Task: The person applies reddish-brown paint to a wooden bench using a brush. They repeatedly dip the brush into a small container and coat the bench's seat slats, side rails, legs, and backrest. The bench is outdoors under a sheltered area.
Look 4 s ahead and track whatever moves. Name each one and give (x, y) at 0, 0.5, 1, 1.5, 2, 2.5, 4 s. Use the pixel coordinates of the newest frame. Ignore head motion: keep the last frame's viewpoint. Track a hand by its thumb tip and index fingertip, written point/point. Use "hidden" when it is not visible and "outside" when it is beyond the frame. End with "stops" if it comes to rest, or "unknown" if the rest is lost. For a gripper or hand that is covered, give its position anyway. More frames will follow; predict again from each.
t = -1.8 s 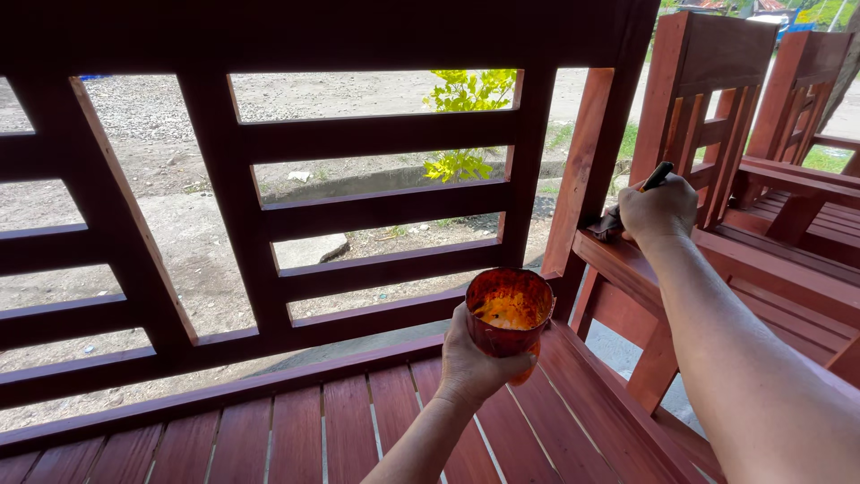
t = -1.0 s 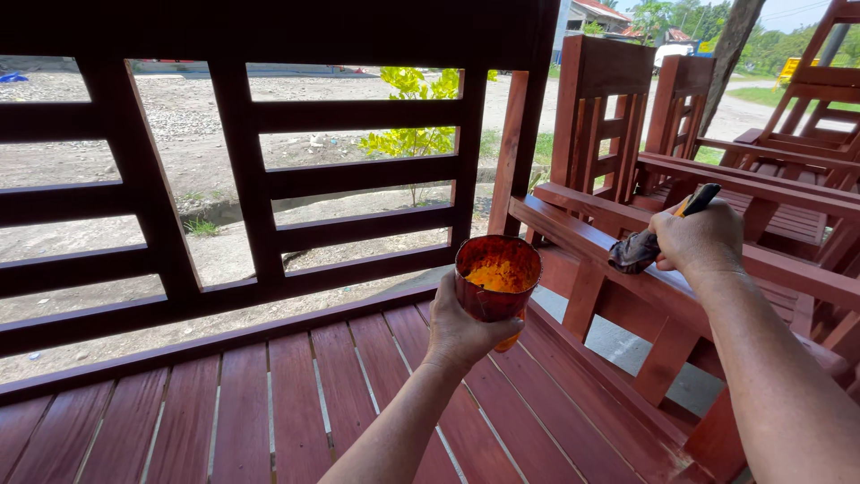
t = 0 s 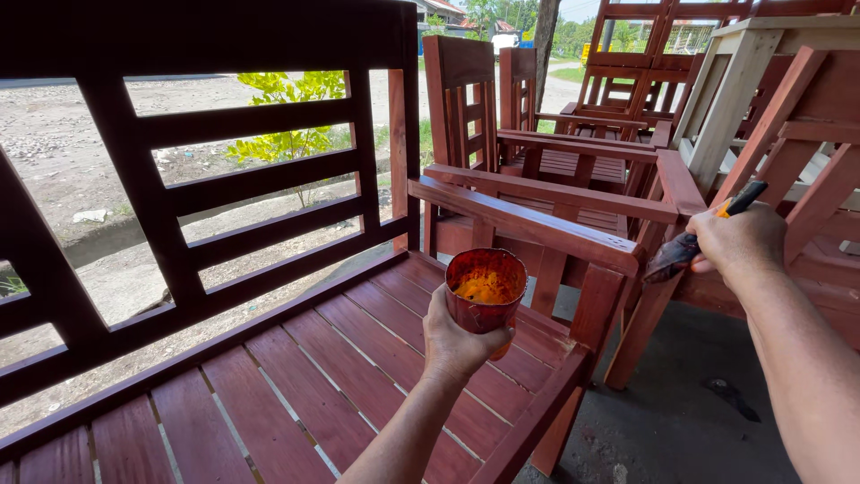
small red-orange plastic paint container: (484, 292) (504, 291) (524, 314) (540, 347) (529, 339) (517, 345) (493, 340)
paintbrush with yellow and black handle: (703, 235) (685, 295) (695, 311) (564, 328) (554, 337) (674, 377) (616, 428)
left hand: (511, 329)/(463, 282) (529, 332)/(483, 282) (544, 352)/(508, 303) (554, 393)/(511, 318) (548, 381)/(524, 326) (530, 390)/(504, 331) (515, 384)/(476, 328)
right hand: (696, 224)/(701, 229) (671, 288)/(679, 288) (672, 308)/(680, 308) (556, 348)/(559, 342) (563, 345)/(557, 348) (679, 361)/(679, 360) (611, 416)/(615, 415)

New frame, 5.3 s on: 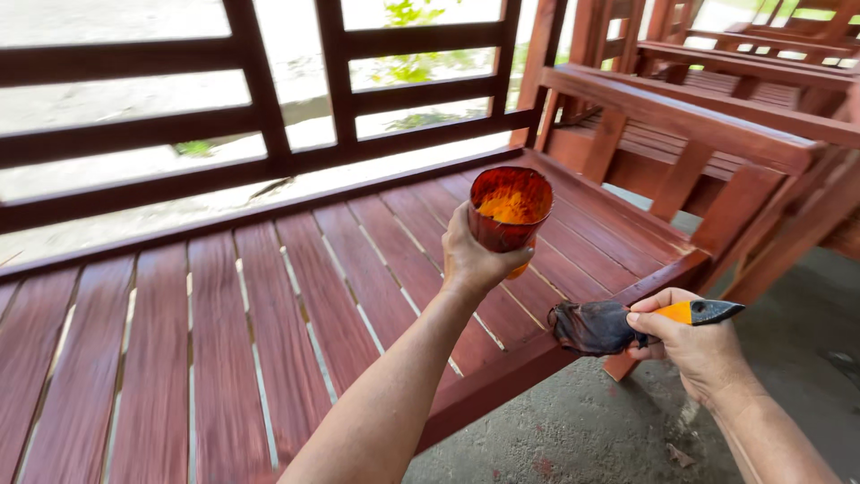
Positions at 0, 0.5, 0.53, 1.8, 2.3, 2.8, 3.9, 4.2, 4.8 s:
small red-orange plastic paint container: (509, 210) (518, 206) (522, 204) (266, 330) outside hidden hidden hidden hidden
paintbrush with yellow and black handle: (642, 321) (610, 319) (614, 323) (458, 468) outside outside outside outside outside
left hand: (528, 247)/(480, 202) (537, 240)/(484, 197) (540, 241)/(487, 198) (312, 382)/(181, 331) outside unknown
right hand: (633, 315)/(638, 312) (597, 312)/(601, 310) (601, 316)/(605, 315) (452, 465)/(460, 461) outside outside outside outside outside

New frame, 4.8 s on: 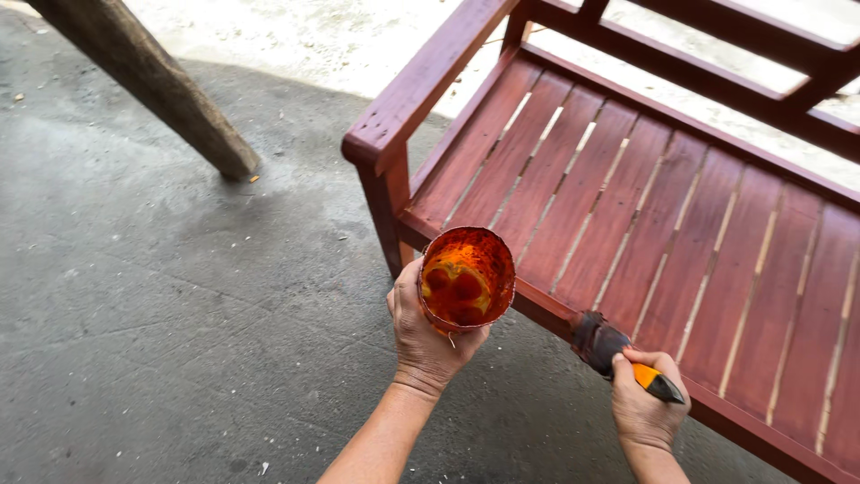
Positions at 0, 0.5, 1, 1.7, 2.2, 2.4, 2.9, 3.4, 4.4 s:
small red-orange plastic paint container: (465, 280) (452, 271) (379, 239) (629, 317) (793, 390) (817, 401) (859, 381) outside outside
paintbrush with yellow and black handle: (625, 359) (628, 379) (459, 249) (670, 412) outside outside (727, 472) outside outside
left hand: (491, 316)/(429, 259) (474, 311)/(421, 243) (400, 278)/(344, 211) (625, 357)/(606, 277) (784, 436)/(782, 349) (810, 448)/(806, 358) (832, 419)/(847, 333) outside outside
right hand: (622, 353)/(628, 354) (617, 378)/(626, 380) (444, 242)/(450, 243) (663, 409)/(670, 410) outside outside (709, 458)/(719, 461) outside outside

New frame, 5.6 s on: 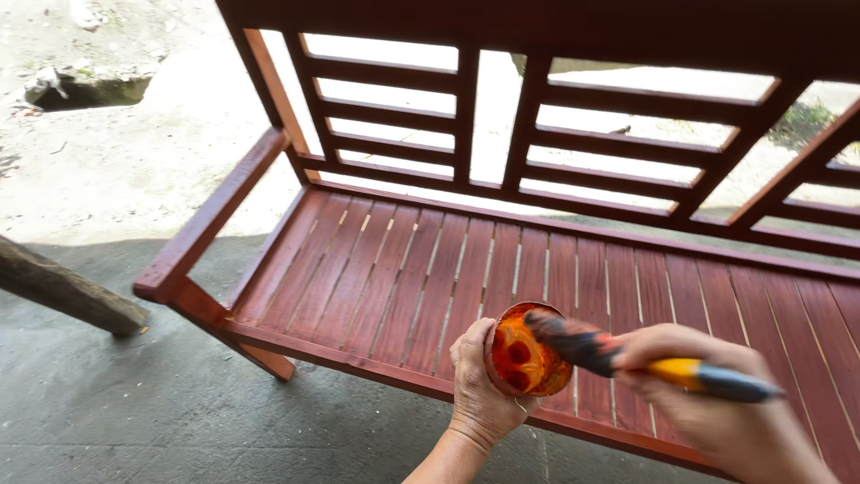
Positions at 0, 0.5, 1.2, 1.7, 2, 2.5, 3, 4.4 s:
small red-orange plastic paint container: (529, 351) (439, 340) (259, 340) (188, 350) (165, 345) (213, 339) (259, 367) (243, 360)
paintbrush with yellow and black handle: (638, 360) (448, 349) (299, 335) (175, 368) (152, 358) (214, 354) (311, 365) (312, 381)
left hand: (545, 385)/(492, 319) (470, 373)/(406, 314) (267, 384)/(236, 313) (208, 381)/(156, 334) (183, 376)/(133, 333) (232, 361)/(190, 329) (274, 387)/(242, 354) (262, 377)/(218, 355)
right hand: (624, 377)/(620, 371) (451, 366)/(449, 361) (302, 356)/(283, 353) (168, 406)/(164, 393) (157, 379)/(136, 375) (218, 367)/(206, 364) (317, 370)/(315, 368) (310, 369)/(314, 368)

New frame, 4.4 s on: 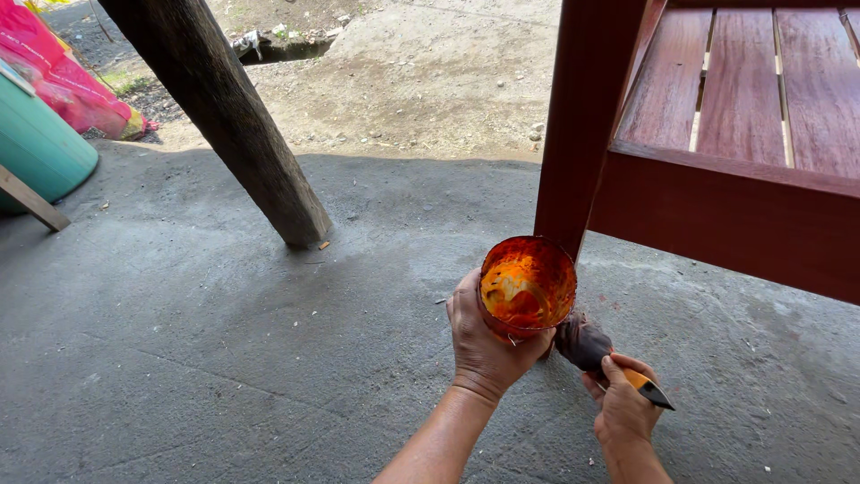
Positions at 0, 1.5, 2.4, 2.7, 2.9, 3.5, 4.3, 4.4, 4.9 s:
small red-orange plastic paint container: (527, 288) (514, 272) (474, 276) (466, 272) (474, 248) (516, 219) (514, 199) (514, 200) (503, 227)
paintbrush with yellow and black handle: (610, 363) (655, 301) (534, 374) (540, 352) (563, 300) (659, 125) (715, 98) (685, 155) (580, 345)
left hand: (551, 327)/(488, 268) (544, 315)/(473, 255) (508, 316)/(441, 267) (497, 310)/(429, 258) (511, 289)/(439, 235) (554, 262)/(475, 204) (557, 238)/(481, 186) (557, 241)/(480, 187) (541, 264)/(468, 218)
right hand: (606, 339)/(616, 340) (664, 298)/(673, 297) (539, 383)/(517, 371) (533, 351)/(519, 351) (570, 307)/(555, 306) (682, 157)/(639, 136) (694, 142)/(684, 138) (671, 206)/(666, 191) (543, 367)/(551, 356)

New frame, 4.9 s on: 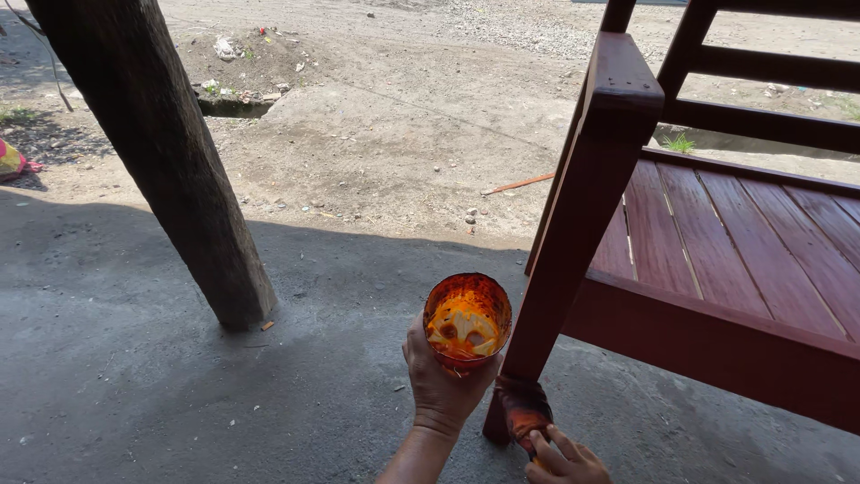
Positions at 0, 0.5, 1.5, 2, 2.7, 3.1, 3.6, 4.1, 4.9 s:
small red-orange plastic paint container: (466, 321) (470, 342) (475, 326) (502, 337) (586, 386) (576, 377) (525, 361) (627, 372) (529, 355)
paintbrush with yellow and black handle: (533, 433) (515, 453) (611, 409) (602, 402) (619, 418) (641, 410) (631, 343) outside (732, 414)
left hand: (499, 357)/(435, 312) (500, 377)/(441, 327) (513, 361)/(448, 316) (535, 379)/(466, 327) (617, 436)/(549, 348) (607, 428)/(562, 361) (551, 407)/(498, 336) (652, 420)/(594, 338) (560, 395)/(494, 327)
right hand: (502, 456)/(508, 445) (483, 456)/(493, 455) (593, 410)/(599, 408) (586, 411)/(586, 405) (612, 441)/(602, 444) (644, 429)/(630, 422) (616, 350)/(622, 345) outside (693, 406)/(713, 409)

